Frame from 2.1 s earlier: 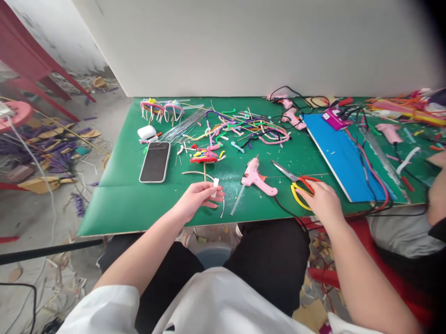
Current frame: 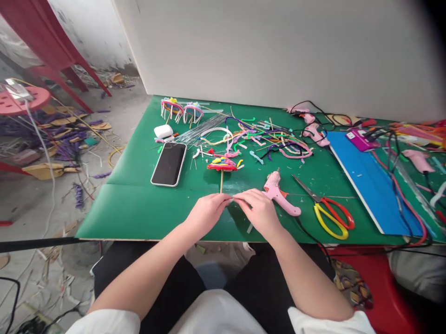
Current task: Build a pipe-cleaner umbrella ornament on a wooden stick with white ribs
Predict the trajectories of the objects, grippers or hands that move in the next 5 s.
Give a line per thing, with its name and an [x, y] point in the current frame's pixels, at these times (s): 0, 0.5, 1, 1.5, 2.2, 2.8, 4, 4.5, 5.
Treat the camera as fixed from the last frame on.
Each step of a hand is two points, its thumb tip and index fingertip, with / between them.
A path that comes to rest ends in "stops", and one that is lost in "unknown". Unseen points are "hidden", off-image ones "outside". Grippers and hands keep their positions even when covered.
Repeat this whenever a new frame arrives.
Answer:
short white ribbon piece: [232, 198] [227, 203] [230, 204] [235, 205] [234, 200] [240, 200] [237, 198] [236, 200] [201, 177]
pair of short white ribbon pieces: [232, 198] [225, 204] [228, 206] [233, 204] [237, 199] stops
left hand: [229, 201]/[234, 203] [223, 201]/[223, 201] [225, 203]/[229, 199] [233, 206]/[231, 211] [231, 206]/[232, 207] [232, 197]/[236, 187] [240, 205]/[240, 205] [237, 206]/[231, 210] [202, 182]/[198, 174]
right hand: [236, 199]/[230, 200] [234, 201]/[231, 203] [236, 202]/[232, 206] [240, 199]/[234, 197] [245, 195]/[238, 191] [245, 196]/[242, 185] [245, 200]/[243, 203] [266, 201]/[264, 201] [324, 215]/[328, 212]

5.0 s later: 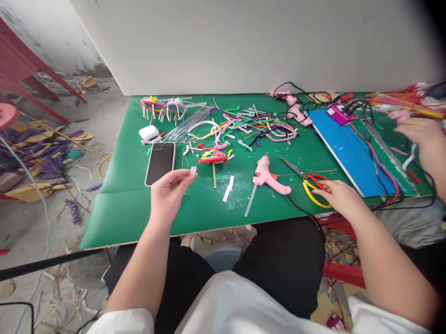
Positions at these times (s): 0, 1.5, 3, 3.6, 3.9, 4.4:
scissors with yellow and red handles: [308, 183] [233, 242] stops
short white ribbon piece: [193, 172] [212, 197] [216, 201] [216, 201] [216, 201] [218, 207]
left hand: [195, 176]/[190, 170] [215, 199]/[205, 182] [219, 204]/[211, 189] [220, 204]/[212, 189] [218, 201]/[211, 184] [218, 207]/[217, 184]
right hand: [313, 190]/[316, 187] [219, 261]/[228, 246] [224, 252]/[233, 250] [227, 254]/[234, 254] [227, 254]/[234, 254] [225, 257]/[230, 251]

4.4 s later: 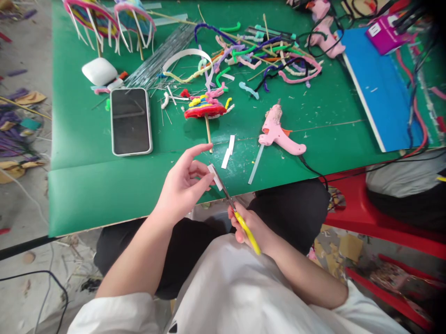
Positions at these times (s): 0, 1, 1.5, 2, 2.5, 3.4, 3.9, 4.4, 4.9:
short white ribbon piece: [215, 177] [215, 178] [215, 178] [202, 169] [202, 169] [206, 169] stops
left hand: [215, 177]/[211, 147] [217, 176]/[215, 150] [217, 177]/[215, 150] [204, 168]/[193, 137] [201, 167]/[190, 138] [207, 166]/[195, 143] stops

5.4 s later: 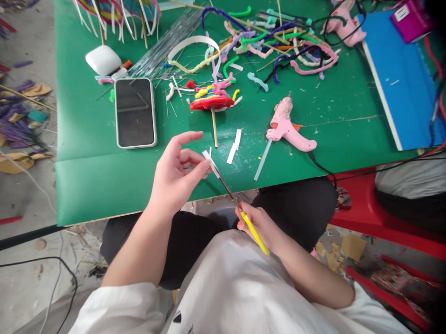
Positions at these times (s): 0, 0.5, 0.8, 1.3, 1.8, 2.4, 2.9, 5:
scissors with yellow and red handles: [240, 211] [241, 210] [240, 210] [241, 210] [243, 209] [242, 201] hidden hidden
short white ribbon piece: [211, 164] [211, 163] [212, 163] [212, 162] [217, 161] [223, 150] [211, 152] [209, 159]
left hand: [211, 162]/[202, 136] [212, 162]/[202, 137] [213, 161]/[202, 135] [175, 123]/[154, 150] [171, 116]/[154, 144] [204, 149]/[205, 159] [209, 154]/[206, 161] [211, 163]/[207, 172]
right hand: [232, 223]/[241, 221] [233, 223]/[242, 222] [232, 222]/[242, 222] [232, 223]/[243, 222] [233, 219]/[244, 220] [232, 209]/[241, 215] unknown

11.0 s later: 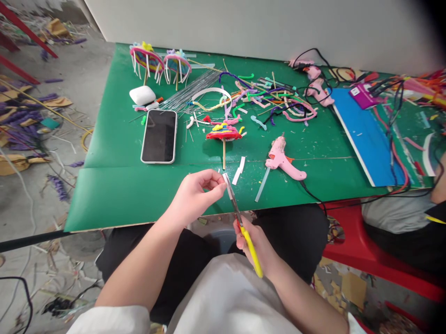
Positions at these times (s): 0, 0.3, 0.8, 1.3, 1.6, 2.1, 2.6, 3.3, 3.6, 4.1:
left hand: [227, 185]/[223, 190] [227, 185]/[223, 190] [228, 185]/[223, 190] [226, 179]/[219, 185] [211, 171]/[206, 179] [203, 154]/[190, 170] [217, 170]/[214, 180] [188, 153]/[176, 168] [158, 173]/[152, 155] [164, 175]/[162, 158]

